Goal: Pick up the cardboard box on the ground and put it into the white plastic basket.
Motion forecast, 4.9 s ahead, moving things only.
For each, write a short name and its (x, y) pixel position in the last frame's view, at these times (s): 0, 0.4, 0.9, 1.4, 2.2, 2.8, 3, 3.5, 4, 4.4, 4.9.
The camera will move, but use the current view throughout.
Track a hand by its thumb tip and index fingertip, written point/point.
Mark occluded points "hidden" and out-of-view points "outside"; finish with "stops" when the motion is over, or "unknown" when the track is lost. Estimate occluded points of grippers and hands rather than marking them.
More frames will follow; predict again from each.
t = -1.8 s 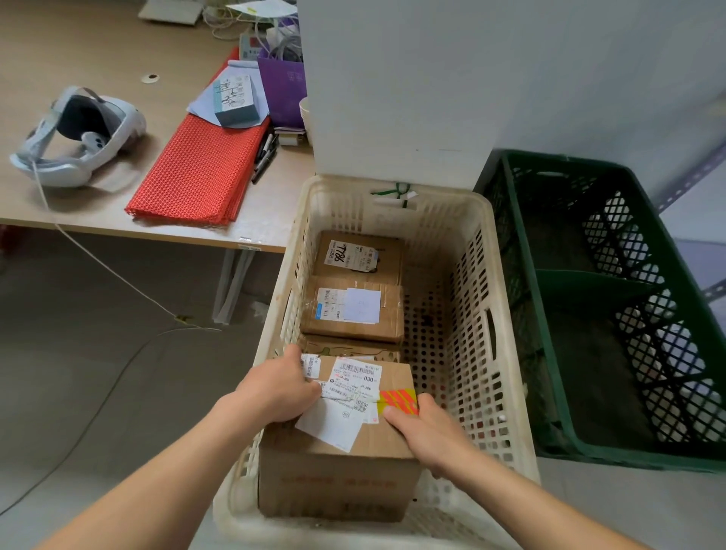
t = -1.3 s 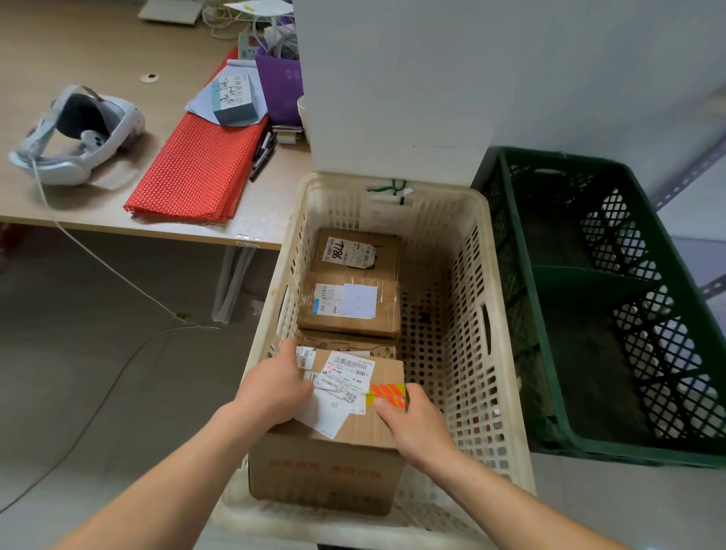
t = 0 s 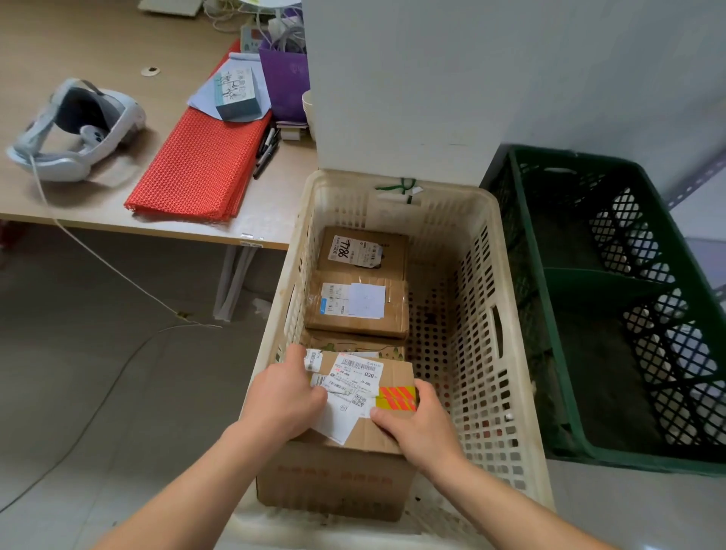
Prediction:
cardboard box with red and yellow striped tape: (340, 426) (365, 304) (363, 271) (363, 277) (363, 277) (363, 277) (363, 277) (363, 277) (363, 277) (375, 275) (400, 257)
cardboard box with green corn print: (356, 345) (356, 345) (356, 345) (356, 345) (372, 403) (339, 403) (334, 401) (330, 397) (328, 405) stops
left hand: (311, 378)/(305, 350) (328, 297)/(324, 273) (329, 294)/(339, 272) (329, 376)/(305, 347) (335, 417)/(320, 369) (325, 416)/(314, 382) (325, 409)/(311, 379) (323, 389)/(330, 352) (330, 292)/(298, 283) (330, 278)/(306, 275) (349, 220)/(335, 225)
right hand: (370, 411)/(398, 384) (394, 304)/(430, 267) (396, 295)/(407, 254) (435, 327)/(444, 322) (412, 394)/(425, 401) (353, 419)/(358, 410) (355, 424)/(362, 391) (360, 415)/(370, 384) (427, 226)/(432, 241) (423, 220)/(421, 232) (469, 242)/(450, 261)

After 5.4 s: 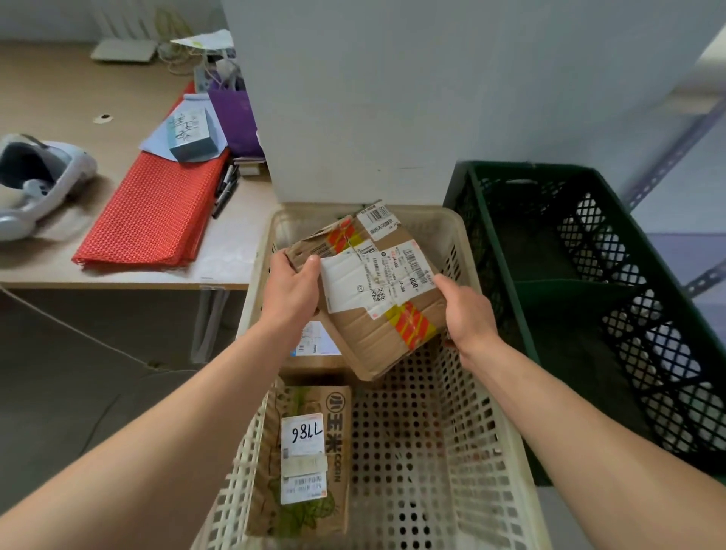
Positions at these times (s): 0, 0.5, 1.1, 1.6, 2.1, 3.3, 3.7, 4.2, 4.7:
cardboard box with red and yellow striped tape: (369, 290) (359, 310) (426, 449) (425, 496) (424, 505) (423, 473) stops
cardboard box with green corn print: (303, 459) (303, 459) (303, 459) (303, 459) (305, 450) (315, 448) stops
cardboard box with blue and white label: (313, 346) (313, 346) (313, 346) (313, 346) (313, 346) (358, 342) (358, 343) (348, 321) (336, 319)
left hand: (316, 251)/(307, 252) (297, 288)/(282, 295) (374, 367)/(369, 365) (387, 444)/(369, 402) (365, 410)/(356, 382) (326, 364)/(306, 353) (324, 359)/(306, 341) (303, 321)/(288, 302) (313, 302)/(290, 281)
right hand: (433, 271)/(420, 297) (419, 271)/(419, 295) (444, 393)/(450, 379) (442, 460)/(464, 409) (416, 437)/(437, 398) (389, 368)/(422, 341) (394, 361)/(408, 352) (396, 314)/(407, 326) (361, 333)/(363, 350)

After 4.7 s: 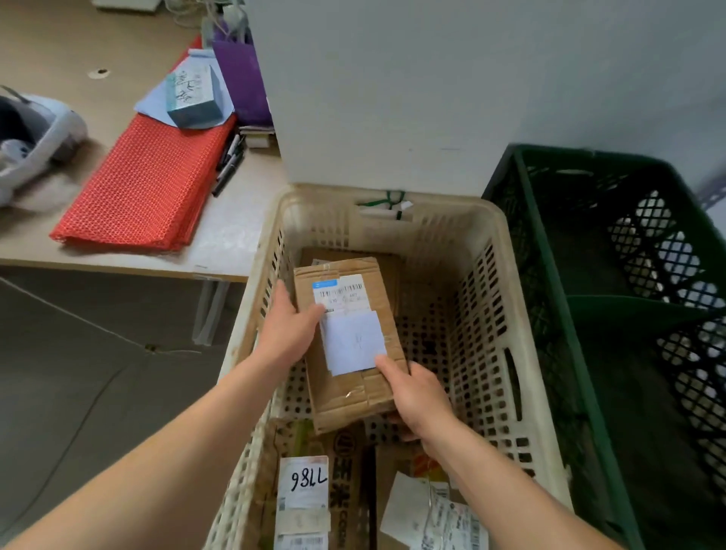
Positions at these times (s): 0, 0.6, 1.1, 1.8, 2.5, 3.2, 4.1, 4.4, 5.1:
cardboard box with green corn print: (309, 488) (309, 488) (309, 488) (309, 488) (309, 488) (310, 523) (334, 423) (331, 369) (323, 375)
cardboard box with blue and white label: (349, 340) (456, 278) (441, 289) (446, 297) (435, 308) stops
left hand: (322, 307)/(297, 278) (447, 307)/(416, 264) (429, 314)/(402, 291) (435, 341)/(426, 300) (370, 340)/(329, 289) (297, 509)/(283, 500) (305, 448)/(281, 427) (310, 399)/(293, 376) (407, 501)/(388, 516)
right hand: (377, 350)/(378, 368) (467, 289)/(468, 292) (446, 322)/(472, 291) (443, 352)/(446, 318) (403, 314)/(433, 284) (353, 454)/(362, 400) (354, 421)/(358, 404) (346, 391)/(346, 363) (401, 450)/(428, 428)

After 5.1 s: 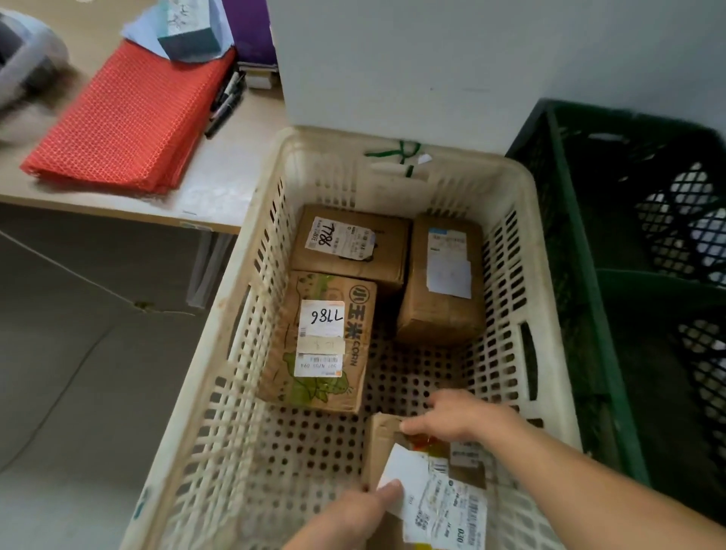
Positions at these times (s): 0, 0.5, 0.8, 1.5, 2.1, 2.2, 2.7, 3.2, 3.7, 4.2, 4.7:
cardboard box with red and yellow striped tape: (429, 485) (429, 490) (432, 484) (432, 400) (435, 394) (433, 393) (429, 421) (429, 421) (429, 421) hidden hidden
left hand: (401, 475)/(379, 488) (407, 479)/(385, 470) (408, 463)/(382, 455) (381, 423)/(383, 425) (385, 421)/(387, 419) (381, 417)/(380, 421) (338, 387)/(330, 384) (200, 379)/(165, 314) unknown
right hand: (397, 422)/(427, 402) (392, 415)/(428, 413) (393, 405)/(429, 419) (426, 358)/(451, 325) (425, 369)/(443, 329) (421, 366)/(440, 328) (376, 333)/(416, 289) (167, 295)/(261, 195) unknown

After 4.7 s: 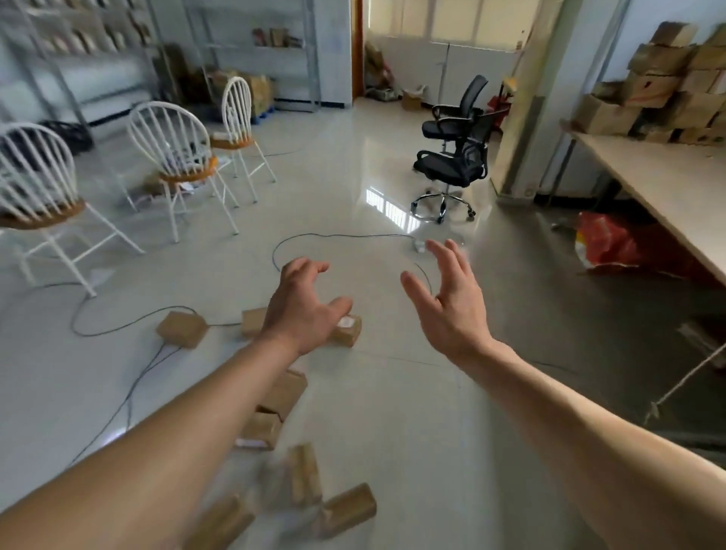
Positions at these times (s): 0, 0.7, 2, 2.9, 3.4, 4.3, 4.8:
small cardboard box labeled A34: hidden outside outside outside outside (174, 523) (169, 410)
left hand: (350, 296)/(326, 265) (113, 389)/(74, 372) outside outside outside (132, 546)/outside (104, 426)/(109, 426)
right hand: (404, 272)/(425, 239) (201, 308)/(213, 274) outside outside outside/(227, 548) (189, 494)/(196, 480) (203, 379)/(213, 367)

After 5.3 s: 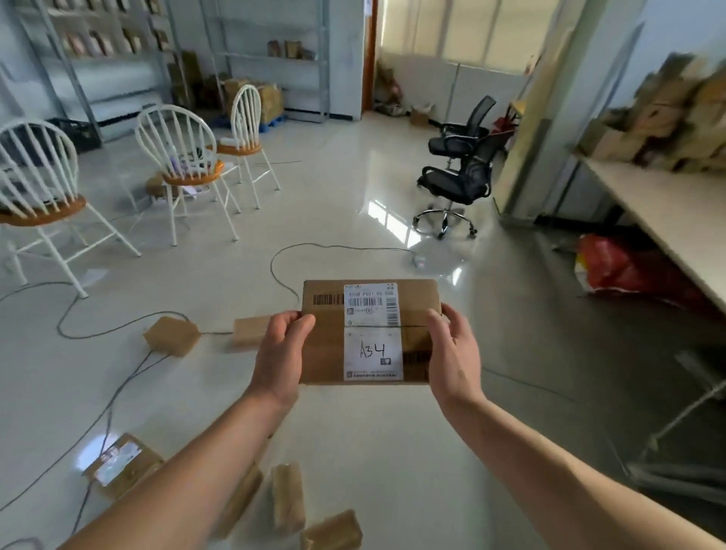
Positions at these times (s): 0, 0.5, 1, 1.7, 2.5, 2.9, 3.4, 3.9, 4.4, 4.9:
small cardboard box labeled A34: (371, 331) outside outside outside outside outside outside outside outside outside
left hand: (309, 313)/(311, 316) (679, 315)/(666, 321) outside outside outside outside outside outside outside outside
right hand: (426, 316)/(424, 304) outside outside outside outside outside outside outside outside outside

